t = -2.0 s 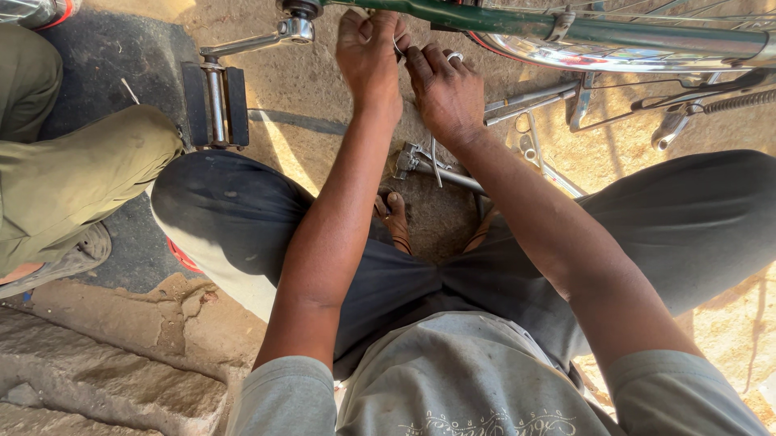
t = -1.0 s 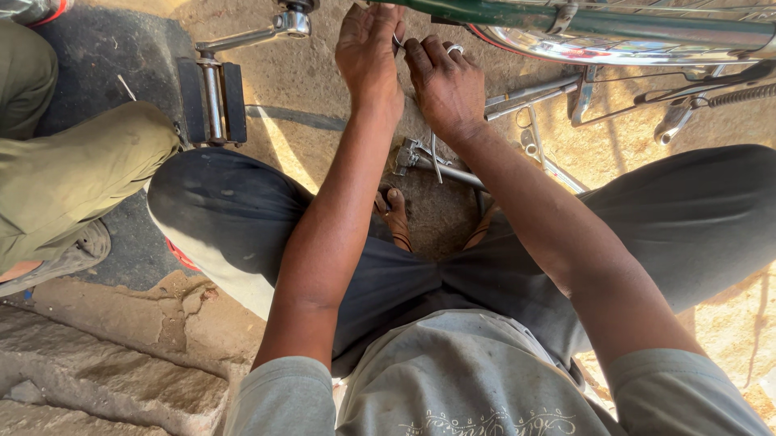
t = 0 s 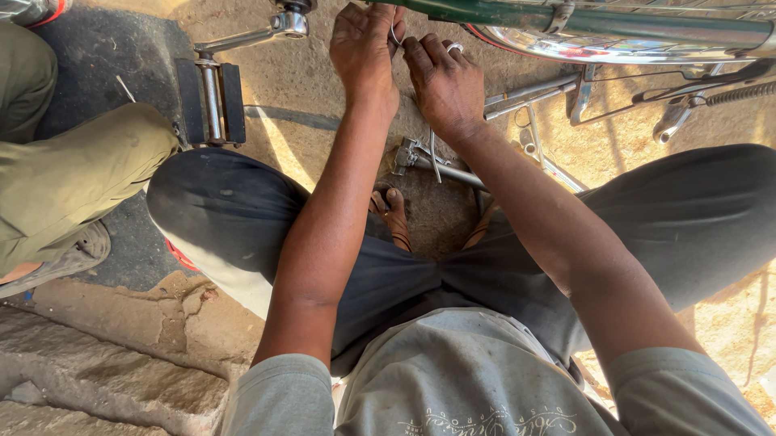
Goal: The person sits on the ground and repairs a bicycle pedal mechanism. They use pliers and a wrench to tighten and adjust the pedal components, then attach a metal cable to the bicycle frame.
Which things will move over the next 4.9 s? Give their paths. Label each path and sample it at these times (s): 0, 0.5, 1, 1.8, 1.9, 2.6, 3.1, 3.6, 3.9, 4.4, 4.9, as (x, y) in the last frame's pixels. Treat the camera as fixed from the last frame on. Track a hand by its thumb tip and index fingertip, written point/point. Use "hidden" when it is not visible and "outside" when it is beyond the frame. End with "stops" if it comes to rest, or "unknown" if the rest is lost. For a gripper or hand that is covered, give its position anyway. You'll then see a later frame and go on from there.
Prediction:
thin curved metal cable: (393, 33) (394, 31) (394, 29) (393, 30) (393, 33) (422, 29) (425, 25) (432, 23) (425, 28) (430, 28) hidden
left hand: (385, 4)/(380, 7) (381, 5)/(381, 8) (381, 5)/(376, 8) (380, 6)/(380, 3) (384, 5)/(383, 4) outside outside outside outside outside outside
right hand: (413, 67)/(410, 45) (412, 63)/(410, 43) (414, 66)/(411, 41) (411, 66)/(412, 39) (411, 67)/(412, 40) (488, 42)/(493, 25) (491, 30)/(491, 23) (500, 29)/outside (464, 35)/outside (472, 43)/outside (462, 79)/(479, 8)

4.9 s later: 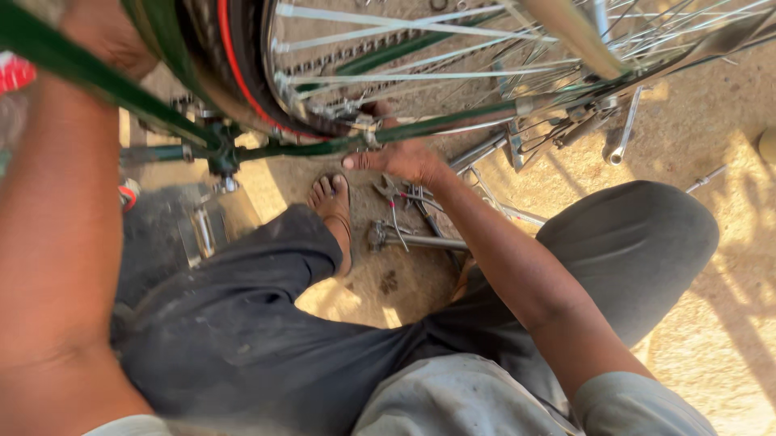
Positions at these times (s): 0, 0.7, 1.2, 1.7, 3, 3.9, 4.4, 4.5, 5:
chrome crank arm with black pedal: (204, 224) (106, 260) (101, 260) (118, 218) hidden hidden (73, 196) stops
left hand: (147, 66)/(148, 75) (181, 33)/(180, 41) (173, 30)/(170, 37) (151, 43)/(148, 47) (325, 156)/(340, 157) (311, 180)/(328, 180) (199, 289)/(218, 275) (169, 289)/(178, 272) (335, 135)/(312, 86)
right hand: (349, 168)/(366, 110) (341, 171)/(360, 121) (342, 167)/(355, 123) (349, 153)/(365, 109) (305, 178)/(303, 162) (313, 198)/(317, 180) (421, 171)/(425, 153) (422, 173)/(424, 156) (417, 193)/(421, 172)

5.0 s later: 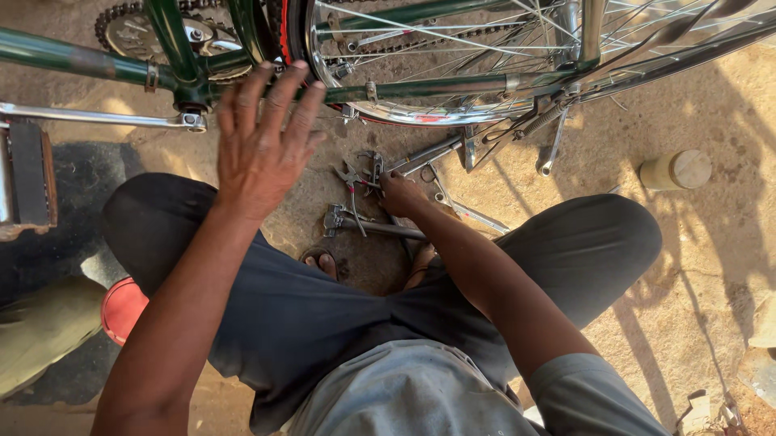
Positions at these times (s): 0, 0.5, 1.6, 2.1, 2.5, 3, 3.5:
red-handled metal pliers: (350, 184) (350, 184) (368, 201) (382, 188) (391, 155) stops
left hand: (325, 137)/(314, 87) (341, 154)/(341, 109) (341, 112)/(355, 76) (341, 100)/(352, 70) (340, 98)/(368, 84) (343, 97)/(365, 84) (342, 97)/(355, 80)
right hand: (379, 202)/(384, 182) (340, 212)/(344, 205) (365, 218)/(356, 212) (376, 193)/(370, 190) (370, 189)/(375, 178) (373, 191)/(375, 180) (373, 195)/(371, 185)

